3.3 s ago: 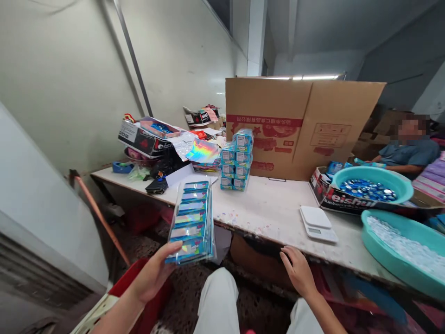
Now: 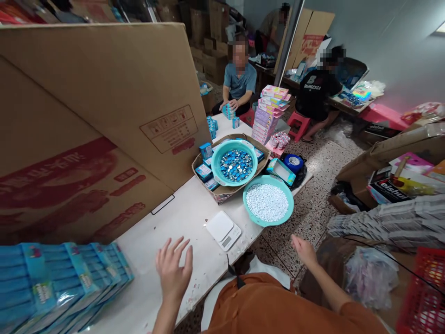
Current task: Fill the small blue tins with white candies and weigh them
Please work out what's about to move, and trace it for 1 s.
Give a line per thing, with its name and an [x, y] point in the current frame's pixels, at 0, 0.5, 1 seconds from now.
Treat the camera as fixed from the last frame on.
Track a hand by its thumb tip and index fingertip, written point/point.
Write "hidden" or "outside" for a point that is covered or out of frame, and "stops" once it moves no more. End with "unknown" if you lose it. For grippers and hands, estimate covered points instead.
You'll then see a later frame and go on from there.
right hand: [293, 236]/[291, 246] [291, 262]/[291, 275] [306, 199]/[302, 205]

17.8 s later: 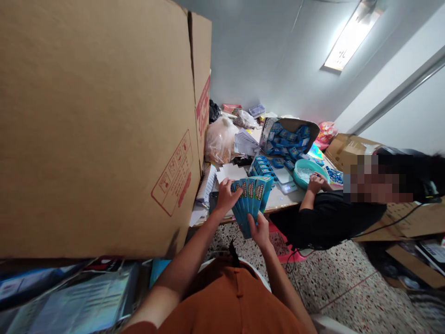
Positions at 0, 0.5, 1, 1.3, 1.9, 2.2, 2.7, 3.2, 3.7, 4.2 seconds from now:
stack of nested blue display boxes: [243, 200] [239, 186] [238, 195] [239, 193] [242, 193] [251, 186] [266, 198] [243, 182] [237, 180] [269, 186]
small bunch of blue display boxes: [259, 199] [253, 187] [261, 175] [260, 182] [274, 208] [274, 211] [276, 227] [283, 228] [325, 295] outside
open blue display box: hidden hidden hidden hidden hidden hidden [275, 209] [267, 213] [303, 265] [360, 310]
left hand: [239, 188]/[237, 181] [233, 177]/[231, 173] [238, 180]/[232, 176] [237, 181]/[231, 179] [241, 186]/[239, 178] [253, 196]/[253, 184] [264, 217]/[268, 206] [246, 190]/[244, 180] [230, 173]/[225, 170] [288, 244]/[288, 234]
right hand: [250, 217]/[248, 218] [247, 201]/[245, 203] [252, 190]/[251, 192] [255, 195]/[252, 196] [276, 214]/[275, 210] [277, 215]/[272, 210] [280, 213]/[274, 216] [285, 220]/[280, 224] [331, 291]/[325, 290] outside

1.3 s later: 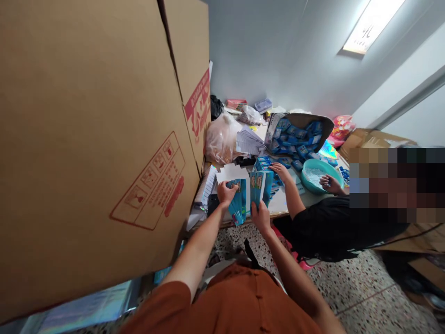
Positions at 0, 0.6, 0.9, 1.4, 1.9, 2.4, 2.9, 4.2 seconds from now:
stack of nested blue display boxes: [238, 199] [241, 200] [249, 194] [265, 210] [242, 188] [238, 184] [271, 195] hidden
small bunch of blue display boxes: [261, 189] [275, 220] [275, 224] [276, 245] [284, 247] outside outside outside
open blue display box: hidden hidden hidden [275, 223] [266, 227] [307, 292] outside outside
left hand: [236, 187]/[231, 184] [240, 193]/[237, 184] [251, 206]/[251, 193] [262, 231]/[267, 219] [244, 198]/[242, 187] [230, 176]/[225, 173] [291, 262]/[291, 250] outside
right hand: [254, 204]/[252, 204] [278, 228]/[277, 222] [279, 229]/[273, 222] [281, 229]/[274, 230] [286, 238]/[281, 241] outside/[334, 329] outside outside

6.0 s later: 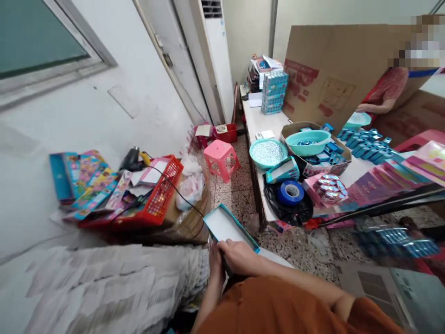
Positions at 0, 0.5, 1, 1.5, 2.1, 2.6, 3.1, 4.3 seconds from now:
small bunch of blue display boxes: hidden hidden hidden hidden hidden [248, 121] [252, 159] [281, 171]
open blue display box: [229, 232] [227, 177] [228, 145] [242, 140] [253, 132] [252, 123] [252, 126] [254, 128]
right hand: [227, 257]/[221, 251] [221, 194]/[221, 187] [232, 140]/[236, 132] [242, 141]/[247, 143] [251, 133]/[258, 135] [249, 124]/[254, 128] [247, 154]/[249, 163] [273, 173]/[275, 178]

